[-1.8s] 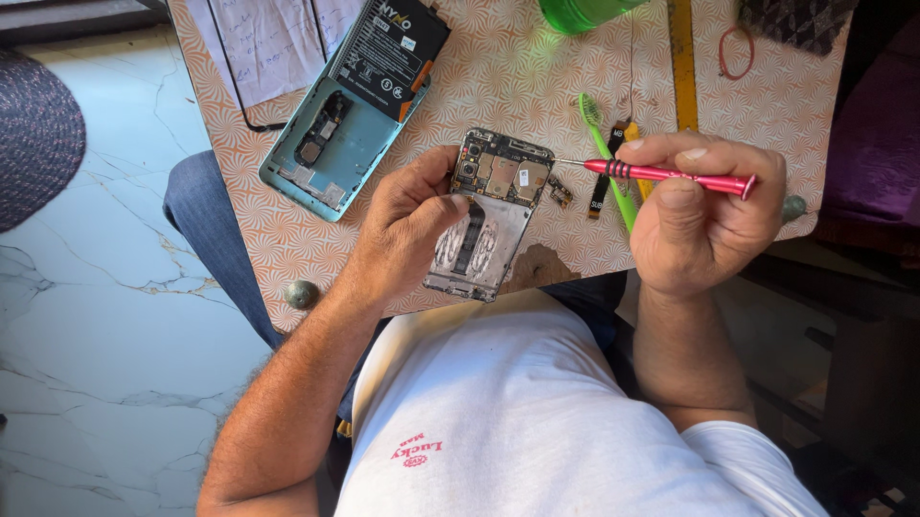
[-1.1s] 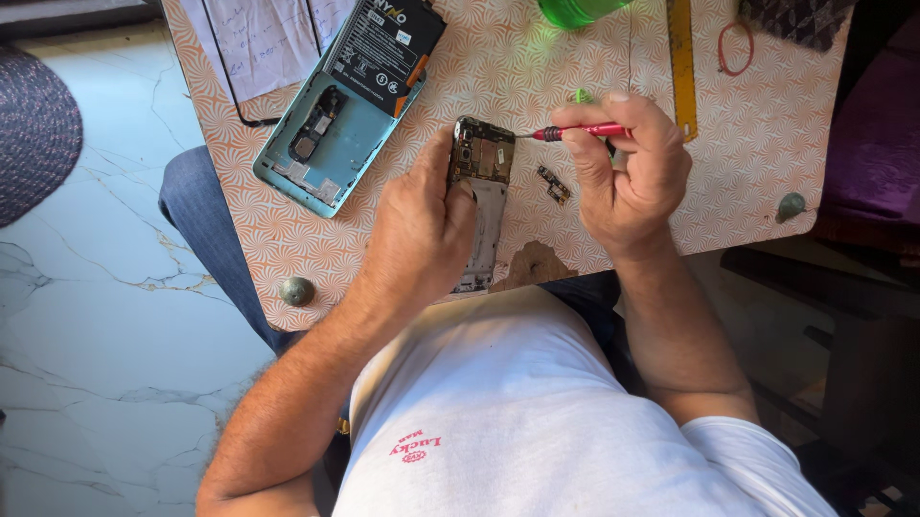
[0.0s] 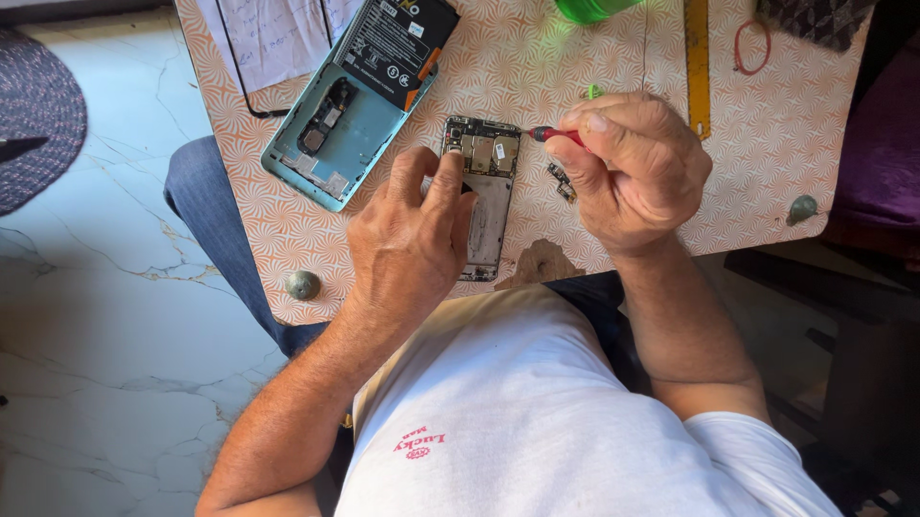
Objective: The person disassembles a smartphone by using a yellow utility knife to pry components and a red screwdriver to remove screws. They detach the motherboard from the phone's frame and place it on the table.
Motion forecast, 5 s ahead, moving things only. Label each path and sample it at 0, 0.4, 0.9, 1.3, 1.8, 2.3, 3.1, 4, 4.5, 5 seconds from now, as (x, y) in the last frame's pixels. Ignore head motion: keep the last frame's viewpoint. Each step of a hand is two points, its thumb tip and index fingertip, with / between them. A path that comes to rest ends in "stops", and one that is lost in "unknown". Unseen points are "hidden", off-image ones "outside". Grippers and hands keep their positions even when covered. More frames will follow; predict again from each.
red screwdriver: (569, 136) (570, 131) (571, 129) (581, 117) (628, 175) (584, 186) (633, 87) (672, 161) (667, 148) (709, 114)
small circuit board: (561, 181) (561, 181) (561, 181) (561, 181) (561, 181) (538, 188) hidden (401, 104) stops
green toothbrush: (592, 93) (592, 93) (592, 93) (592, 93) (592, 93) (592, 93) (592, 93) (675, 128) (714, 77) (730, 156)
black flex ribbon cable: (628, 155) (628, 155) (628, 155) (628, 155) (628, 155) (628, 155) (628, 155) (628, 155) (628, 155) (657, 151)
yellow utility knife: (652, 134) (652, 134) (652, 134) (652, 134) (652, 134) (652, 134) (652, 134) (652, 134) (701, 99) (720, 133)
left hand: (468, 201)/(453, 155) (472, 202)/(461, 156) (473, 199)/(462, 154) (498, 205)/(485, 155) (507, 226)/(472, 158) (441, 233)/(411, 211) (376, 188)/(310, 129) (499, 264)/(489, 179) (502, 265)/(487, 180) (505, 264)/(491, 173)
right hand: (548, 150)/(587, 126) (567, 143)/(598, 123) (577, 158)/(593, 130) (565, 140)/(580, 107) (591, 186)/(613, 148) (540, 191)/(553, 181) (608, 103)/(611, 89) (648, 158)/(669, 135) (630, 147)/(663, 108) (665, 118)/(677, 115)

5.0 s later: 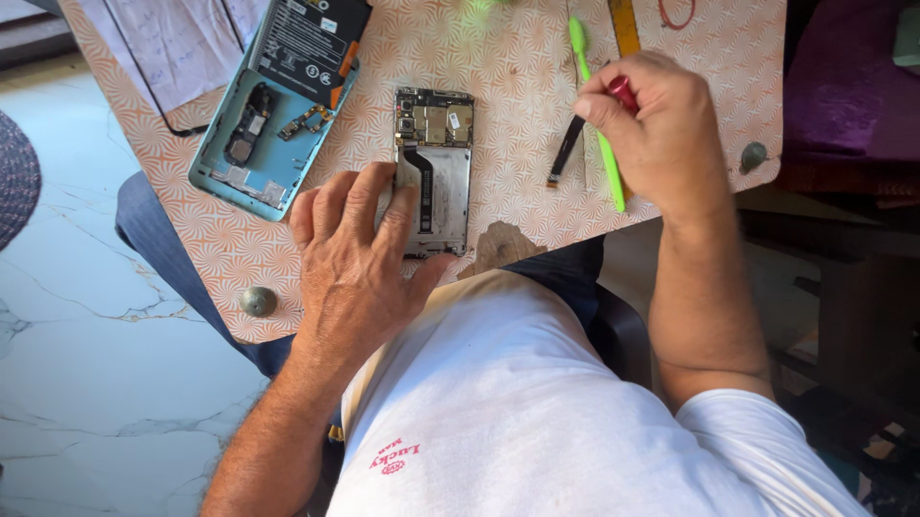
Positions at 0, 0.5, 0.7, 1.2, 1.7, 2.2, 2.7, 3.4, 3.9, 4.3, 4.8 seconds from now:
opened smartphone frame with motherboard: (433, 174) (433, 174) (433, 174) (433, 174) (433, 174) (433, 174) (433, 174) (446, 183) (443, 192) stops
red screwdriver: (621, 93) (605, 93) (473, 66) (491, 91) (527, 112) (528, 122) (543, 117) (540, 87) (551, 103) (546, 102) (515, 133)
black flex ribbon cable: (571, 139) (479, 164) (379, 143) (239, 129) stops
left hand: (446, 273)/(412, 184) (482, 276)/(450, 249) (495, 295)/(463, 294) (455, 283)/(421, 210) (432, 287)/(396, 213) (463, 238)/(418, 144) (453, 240)/(418, 156) (449, 242)/(415, 175) (448, 251)/(413, 190) unknown
right hand: (579, 102)/(591, 98) (523, 111)/(535, 94) (421, 90)/(429, 70) (482, 70)/(483, 79) (537, 114)/(571, 49) (507, 131)/(544, 83) (522, 127)/(578, 63) (526, 93)/(584, 33) (541, 107)/(595, 56) (533, 102)/(585, 52) (510, 157)/(532, 130)

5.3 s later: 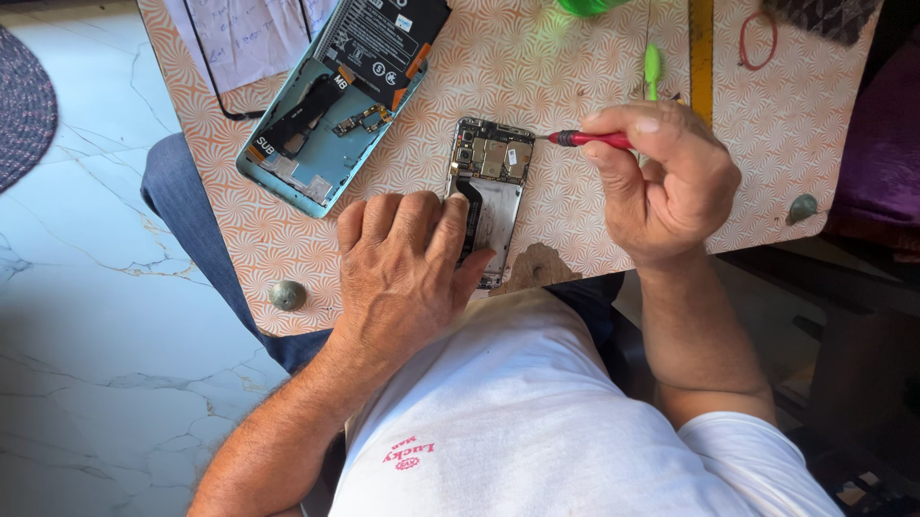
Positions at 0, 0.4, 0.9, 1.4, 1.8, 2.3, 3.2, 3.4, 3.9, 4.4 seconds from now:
left hand: (488, 263)/(460, 196) (490, 261)/(463, 199) (491, 261)/(466, 201) (491, 263)/(466, 201) (492, 269)/(465, 200) (496, 276)/(465, 198) (502, 290)/(457, 206) (502, 288)/(457, 205) (473, 240)/(445, 180) (479, 225)/(451, 154)
right hand: (591, 155)/(631, 129) (602, 150)/(655, 130) (617, 148)/(675, 131) (615, 143)/(669, 129) (600, 169)/(632, 145) (600, 171)/(626, 154) (583, 152)/(591, 137) (589, 159)/(598, 142) (588, 160)/(599, 147) (579, 160)/(595, 147)

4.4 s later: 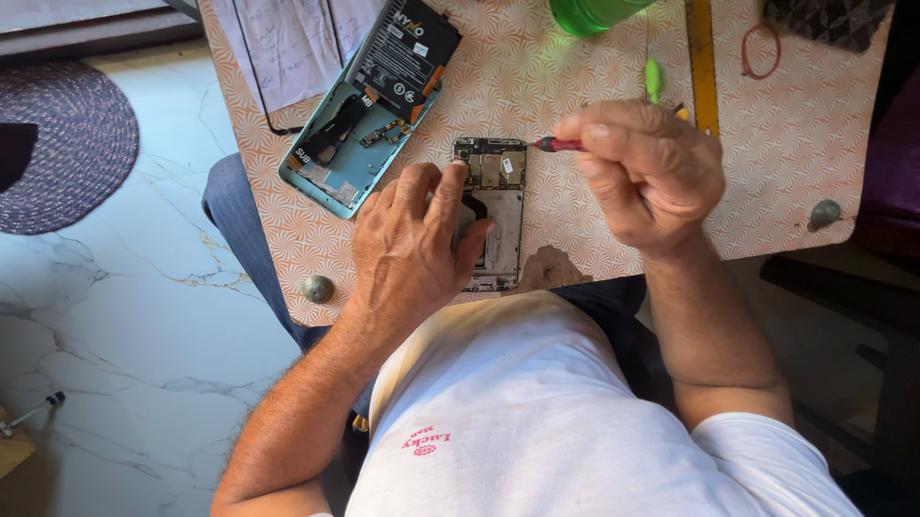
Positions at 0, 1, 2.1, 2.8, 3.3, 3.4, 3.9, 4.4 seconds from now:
red screwdriver: (572, 144) (571, 142) (566, 148) (593, 136) (588, 132) (588, 134) (585, 134) (566, 141)
right hand: (571, 163)/(582, 149) (572, 165)/(582, 148) (572, 168)/(578, 152) (598, 148)/(615, 115) (588, 140)/(607, 114) (592, 140)/(611, 114) (589, 139)/(612, 112) (576, 155)/(582, 141)

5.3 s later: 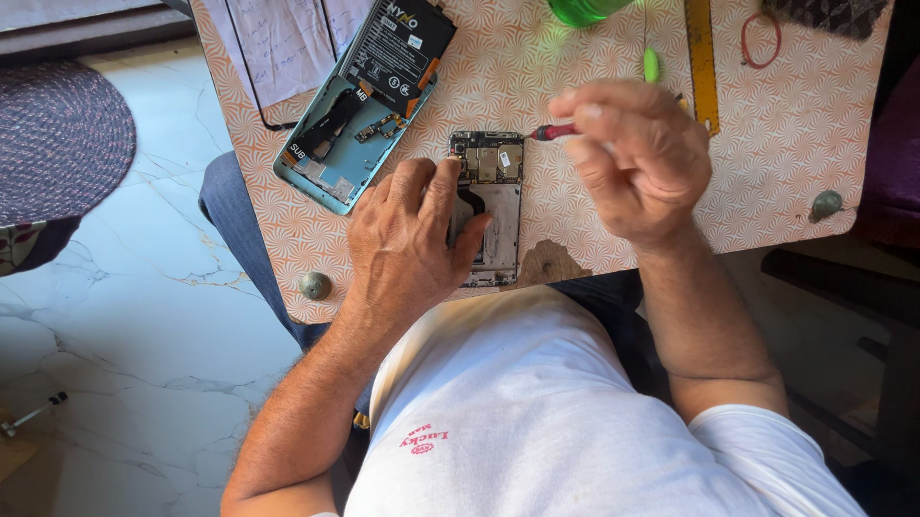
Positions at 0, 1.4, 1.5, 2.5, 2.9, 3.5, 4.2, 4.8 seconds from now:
left hand: (484, 223)/(453, 157) (484, 222)/(456, 158) (485, 223)/(455, 158) (493, 190)/(472, 165) (427, 201)/(418, 189) (429, 210)/(428, 209) (429, 213)/(425, 212) (464, 191)/(451, 161)
right hand: (563, 153)/(574, 130) (581, 139)/(593, 112) (578, 146)/(592, 115) (604, 120)/(645, 76) (605, 115)/(645, 75) (582, 124)/(622, 85) (565, 123)/(601, 86) (565, 121)/(595, 85)

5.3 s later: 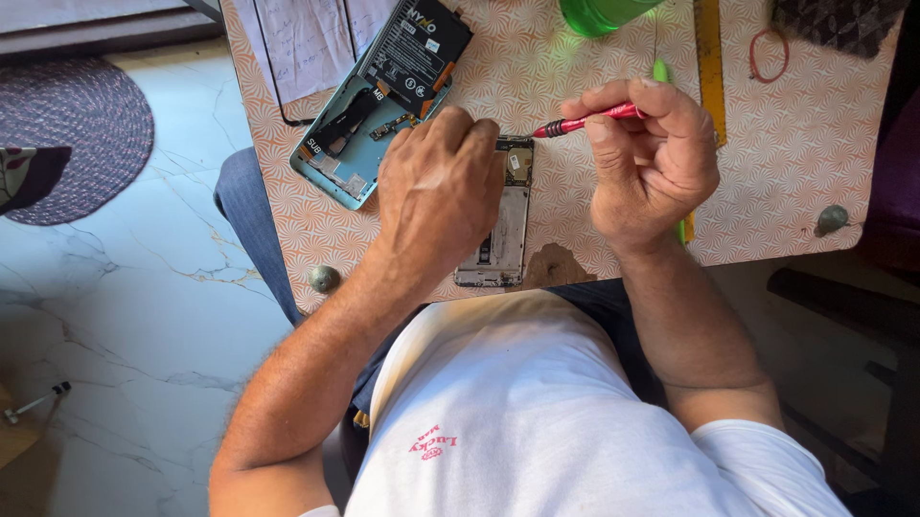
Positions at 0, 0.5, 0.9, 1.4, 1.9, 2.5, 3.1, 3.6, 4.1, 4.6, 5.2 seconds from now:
red screwdriver: (589, 121) (610, 120) (614, 129) (609, 130) (566, 120) (563, 109) (592, 108) (575, 115) (543, 102) (506, 92) (498, 102)
left hand: (499, 158)/(492, 137) (499, 153)/(504, 142) (387, 134)/(388, 131) (360, 157)/(358, 139) (479, 217)/(472, 172) (476, 212)/(468, 164) (475, 212)/(469, 160) (480, 200)/(473, 153) (476, 201)/(468, 154) stops
right hand: (597, 121)/(638, 87) (623, 121)/(667, 89) (633, 127)/(680, 95) (624, 129)/(670, 95) (567, 127)/(616, 91) (571, 115)/(624, 84) (608, 110)/(666, 78) (588, 114)/(648, 76) (553, 111)/(600, 61) (518, 102)/(566, 49) (496, 109)/(521, 77)

